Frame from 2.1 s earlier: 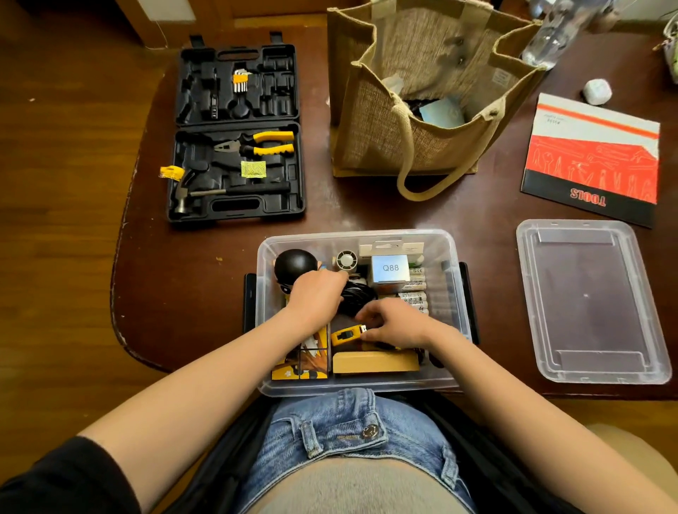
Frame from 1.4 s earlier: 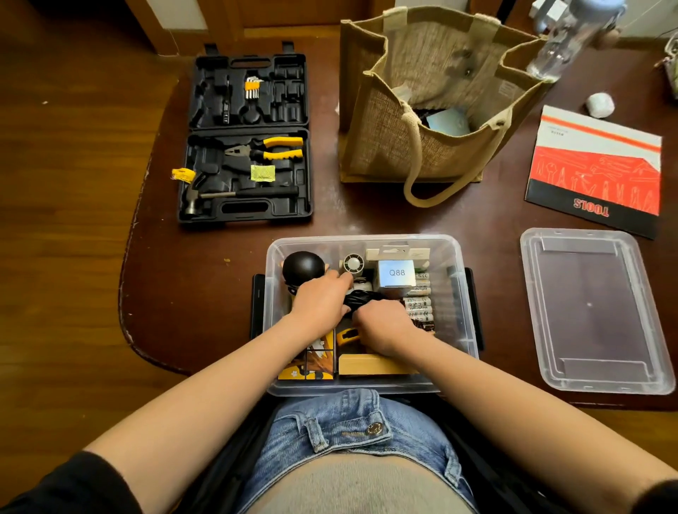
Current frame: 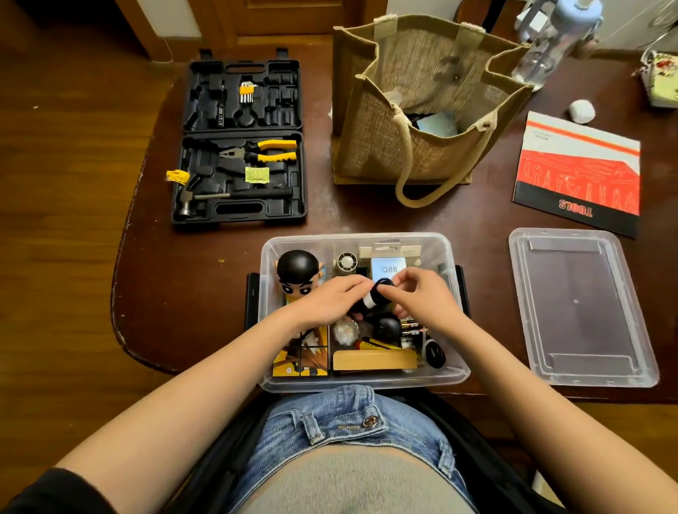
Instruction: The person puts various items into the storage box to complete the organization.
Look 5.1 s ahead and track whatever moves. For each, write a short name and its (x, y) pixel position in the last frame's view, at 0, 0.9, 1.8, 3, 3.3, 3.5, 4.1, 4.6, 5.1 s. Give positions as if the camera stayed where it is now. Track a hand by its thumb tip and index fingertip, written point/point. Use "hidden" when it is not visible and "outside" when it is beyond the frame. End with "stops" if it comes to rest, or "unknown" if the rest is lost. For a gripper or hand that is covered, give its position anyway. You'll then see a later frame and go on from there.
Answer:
black cable bundle with wide white strap: (374, 297) (348, 285) (360, 305) (357, 296) stops
coiled black cable with thin white tie: (434, 353) (434, 353) (434, 353) (434, 353) (434, 353) (416, 346) (362, 325) (355, 334) (357, 331)
yellow and black utility knife: (383, 344) (383, 344) (383, 344) (383, 344) (383, 344) (383, 344) (401, 346) (406, 350) (411, 354)
left hand: (371, 284)/(380, 286) (350, 284)/(350, 279) (349, 308)/(357, 294) (351, 326)/(354, 333) (347, 326)/(349, 329) (338, 323)/(348, 324) (328, 325)/(334, 323) (351, 331)/(354, 319) (343, 334)/(339, 317)
right hand: (376, 286)/(389, 288) (349, 335)/(350, 333) (378, 320)/(388, 308) (372, 320)/(372, 320) (411, 315)/(415, 312) (420, 330)/(419, 328) (381, 321)/(367, 316) (362, 341)/(363, 327) (384, 325)/(381, 324)

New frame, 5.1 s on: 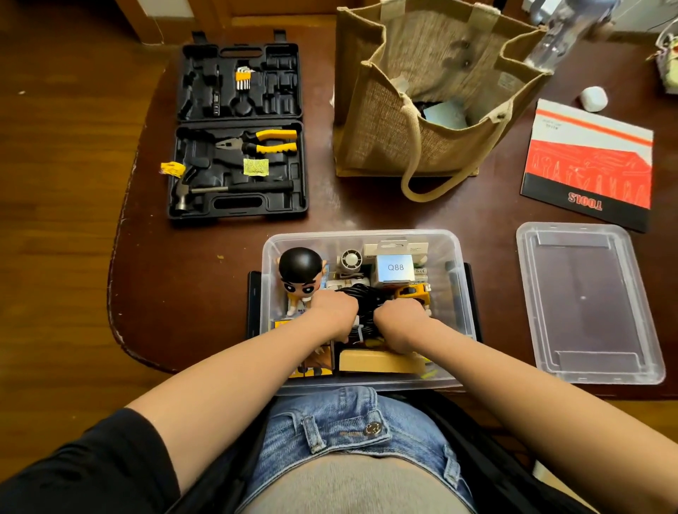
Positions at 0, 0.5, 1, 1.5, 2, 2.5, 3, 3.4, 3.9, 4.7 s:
yellow and black utility knife: (417, 354) (421, 357) (421, 357) (421, 357) (421, 357) (426, 355) (434, 352) (430, 349) stops
yellow Carmex tube with red cap: (372, 345) (372, 345) (356, 350) (370, 340) hidden hidden hidden (433, 310) (433, 310) hidden
left hand: (347, 333)/(342, 316) (346, 331)/(341, 316) (347, 330)/(340, 317) (343, 326)/(341, 316) (344, 330)/(342, 317) (342, 334)/(341, 319) (341, 332)/(342, 316) (340, 323)/(342, 318) (334, 337)/(344, 339) (349, 301)/(356, 296)
right hand: (389, 324)/(385, 323) (388, 336)/(393, 339) (365, 352)/(386, 348) (388, 330)/(409, 337) (389, 333)/(397, 333) (398, 324)/(393, 323) (430, 314)/(428, 320) (380, 337)/(380, 342) (363, 345)/(356, 350) (428, 299)/(416, 297)

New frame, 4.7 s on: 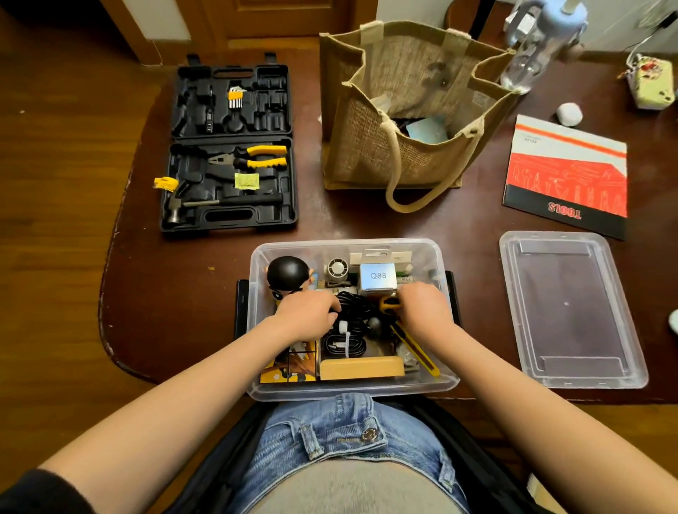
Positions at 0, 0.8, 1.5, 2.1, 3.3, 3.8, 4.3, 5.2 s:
yellow tape measure: (391, 304) (328, 297) (318, 312) (317, 314) (300, 299) (296, 298) (298, 303) (399, 310)
yellow and black utility knife: (414, 349) (414, 349) (392, 358) (287, 336) (261, 322) (261, 324) (259, 326) (306, 316)
yellow Carmex tube with red cap: hidden hidden hidden (318, 305) (278, 347) (271, 349) (265, 353) hidden
small bottle with round black cap: (374, 324) (374, 324) (374, 324) hidden (384, 327) (397, 301) (394, 305) hidden
left hand: (336, 309)/(343, 304) (320, 285)/(323, 290) (310, 299)/(316, 303) (302, 266)/(343, 288) (310, 280)/(310, 289) (307, 287)/(305, 291) (307, 298)/(306, 298) (307, 323)/(310, 303)
right hand: (413, 306)/(401, 304) (410, 318)/(416, 324) (406, 327)/(414, 330) (302, 314)/(317, 319) (390, 338)/(392, 324) (418, 312)/(410, 306) (405, 324)/(404, 326) (399, 313)/(411, 301)

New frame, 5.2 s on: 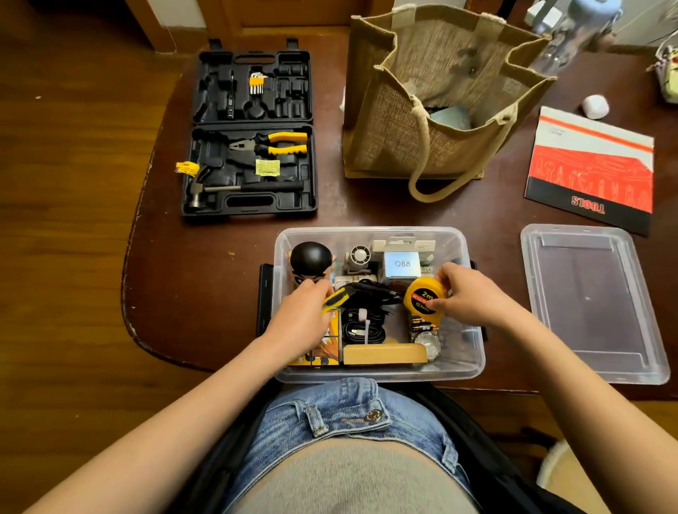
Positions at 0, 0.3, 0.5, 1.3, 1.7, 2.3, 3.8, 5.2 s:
yellow tape measure: (425, 298) (423, 292) (431, 289) (409, 304) (383, 304) (427, 290) (391, 292) (395, 293)
black cable bundle with wide white strap: (368, 294) (368, 294) (368, 294) hidden hidden (377, 293) (377, 305) (366, 297)
yellow and black utility knife: (334, 300) (339, 282) (335, 285) (319, 300) stops
left hand: (331, 308)/(334, 289) (323, 286)/(338, 270) (347, 287)/(349, 269) (423, 329)/(420, 300) (387, 311)/(384, 297) (368, 295)/(371, 270) (369, 297)/(374, 284) (308, 284)/(317, 280)
right hand: (423, 302)/(436, 290) (428, 295)/(436, 280) (439, 289)/(448, 276) (410, 323)/(420, 306) (433, 307)/(429, 305) (430, 298)/(432, 295) (403, 292)/(403, 306) (380, 275)/(382, 282)

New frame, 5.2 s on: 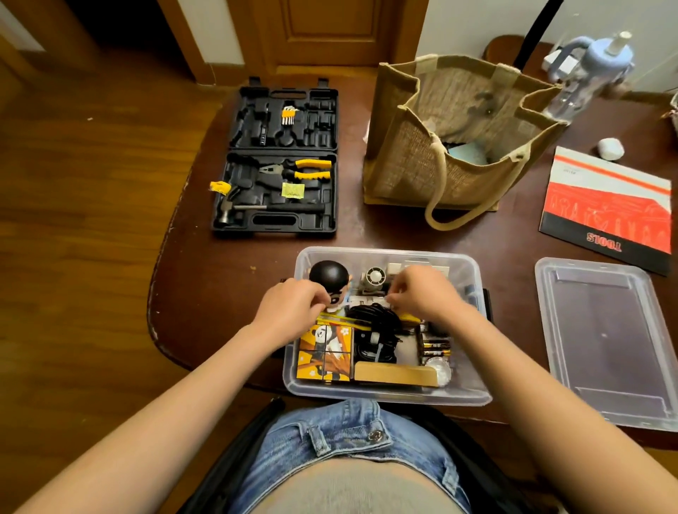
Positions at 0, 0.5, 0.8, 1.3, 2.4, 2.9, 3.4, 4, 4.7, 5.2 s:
small bottle with round black cap: hidden (441, 321) (441, 321) (441, 321) (442, 317) (440, 315) hidden hidden (407, 350) (410, 354)
left hand: (325, 300)/(333, 298) (391, 324)/(402, 322) (376, 320)/(399, 314) (373, 321)/(403, 313) (380, 340)/(392, 337) (383, 340)/(412, 336) (379, 344)/(409, 333) (379, 339)/(414, 331) (376, 338)/(409, 331) (380, 327)/(402, 326)
right hand: (394, 296)/(396, 303) (447, 350)/(438, 350) (443, 347)/(435, 347) (445, 351)/(438, 348) (414, 331)/(417, 327) (411, 334)/(419, 326) (433, 328)/(427, 326) (452, 322)/(443, 313) (397, 350)/(421, 353) (424, 333)/(434, 347)

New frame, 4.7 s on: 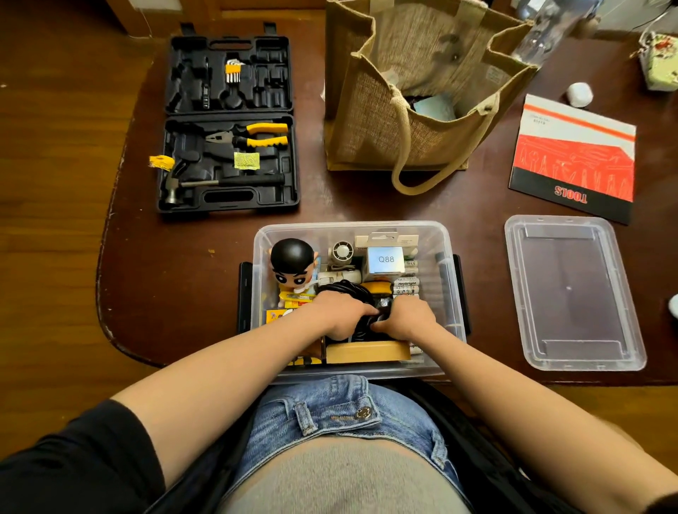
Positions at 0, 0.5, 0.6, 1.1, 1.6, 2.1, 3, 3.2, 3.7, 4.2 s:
yellow and black utility knife: (297, 297) (297, 297) (297, 297) (296, 300) (292, 299) (355, 280) (391, 269) (426, 259) (409, 270) (407, 293)
yellow Carmex tube with red cap: (295, 304) (295, 304) (295, 304) (295, 304) (295, 304) hidden hidden hidden (326, 289) (337, 293)
left hand: (347, 314)/(382, 304) (350, 303)/(373, 300) (342, 295)/(358, 295) (269, 269)/(282, 261) (264, 281)/(282, 270) (299, 286)/(298, 291) (303, 291)/(300, 302) (295, 293)/(301, 298) (313, 284)/(318, 276) (320, 284)/(325, 274)
right hand: (369, 323)/(394, 325) (396, 305)/(406, 317) (395, 304)/(404, 320) (330, 289)/(325, 287) (318, 285)/(318, 286) (356, 281)/(364, 284) (387, 267)/(395, 275) (425, 256)/(433, 263) (420, 292)/(412, 291) (420, 323)/(418, 332)

